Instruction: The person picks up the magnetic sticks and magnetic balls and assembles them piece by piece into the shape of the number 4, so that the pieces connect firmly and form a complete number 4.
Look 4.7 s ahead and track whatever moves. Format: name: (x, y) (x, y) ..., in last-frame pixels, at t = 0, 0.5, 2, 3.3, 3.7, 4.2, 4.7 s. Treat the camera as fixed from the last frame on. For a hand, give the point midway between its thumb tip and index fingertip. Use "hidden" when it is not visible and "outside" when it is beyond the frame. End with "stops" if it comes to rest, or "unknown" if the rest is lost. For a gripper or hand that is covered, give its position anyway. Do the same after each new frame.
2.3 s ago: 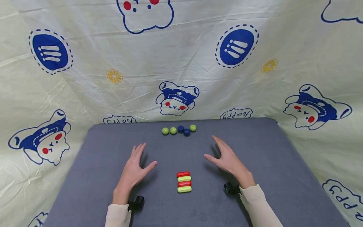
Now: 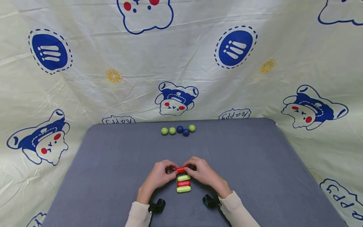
red magnetic stick: (181, 170) (182, 167) (180, 151) stops
left hand: (184, 170) (184, 167) (184, 150) (183, 149) (183, 156) (182, 159) (180, 152)
right hand: (190, 167) (190, 166) (189, 150) stops

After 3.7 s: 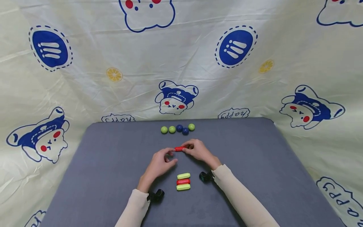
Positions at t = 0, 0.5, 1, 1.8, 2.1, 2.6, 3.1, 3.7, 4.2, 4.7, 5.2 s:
green magnetic ball: (164, 130) (164, 130) (164, 130) (164, 130) (164, 130) (164, 129) (163, 131) (164, 136) (167, 141) (169, 146) (169, 147)
left hand: (183, 154) (182, 158) (180, 150) (170, 129) (172, 127) (173, 128) (171, 130) (172, 135) (175, 141) (177, 146) (177, 147)

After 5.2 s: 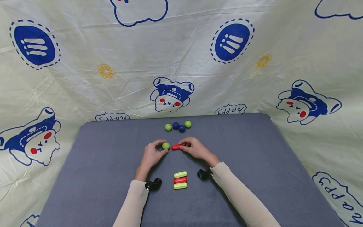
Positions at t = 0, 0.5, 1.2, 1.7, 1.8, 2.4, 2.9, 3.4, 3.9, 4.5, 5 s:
right hand: (186, 145) (186, 144) (186, 144) (186, 145) (186, 145) (187, 145) (187, 146) (187, 146) (192, 139) (195, 124) (195, 121)

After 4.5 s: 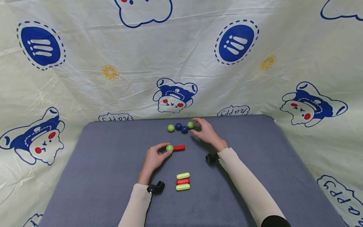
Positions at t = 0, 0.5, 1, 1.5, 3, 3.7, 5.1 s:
green magnetic ball: (191, 125) (190, 125) (191, 125) (193, 127) (191, 145) (189, 146) (188, 147)
right hand: (197, 125) (197, 122) (197, 124) (199, 127) (197, 144) stops

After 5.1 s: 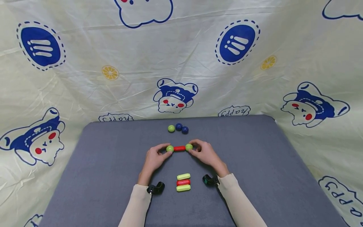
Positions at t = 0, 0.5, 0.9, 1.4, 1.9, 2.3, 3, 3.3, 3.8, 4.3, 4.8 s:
red magnetic stick: (179, 149) (179, 149) (179, 149) (180, 149) (180, 148) (179, 149) (175, 146) (176, 145) (173, 145) stops
green magnetic ball: (170, 149) (170, 149) (170, 149) (170, 149) (170, 148) (170, 145) (169, 140) (174, 138) stops
green magnetic ball: (189, 148) (189, 147) (189, 148) (189, 147) (189, 148) (188, 149) (181, 153) (178, 155) (174, 155) stops
left hand: (178, 147) (178, 147) (177, 147) (177, 148) (175, 145) (183, 148) (187, 152) (187, 153) (183, 154) stops
right hand: (195, 146) (195, 146) (195, 147) (195, 147) (196, 147) (195, 148) (191, 153) (190, 156) (190, 166) (189, 172) (190, 175)

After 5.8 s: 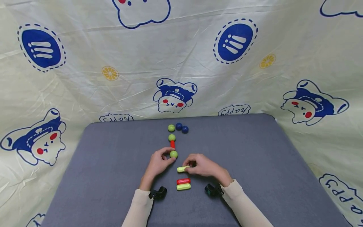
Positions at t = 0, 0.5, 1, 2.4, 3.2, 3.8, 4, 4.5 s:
light green magnetic stick: (183, 169) (183, 162) (184, 155) stops
right hand: (190, 168) (191, 161) (192, 154) (190, 153) (190, 154) (190, 150) (192, 146) (195, 136)

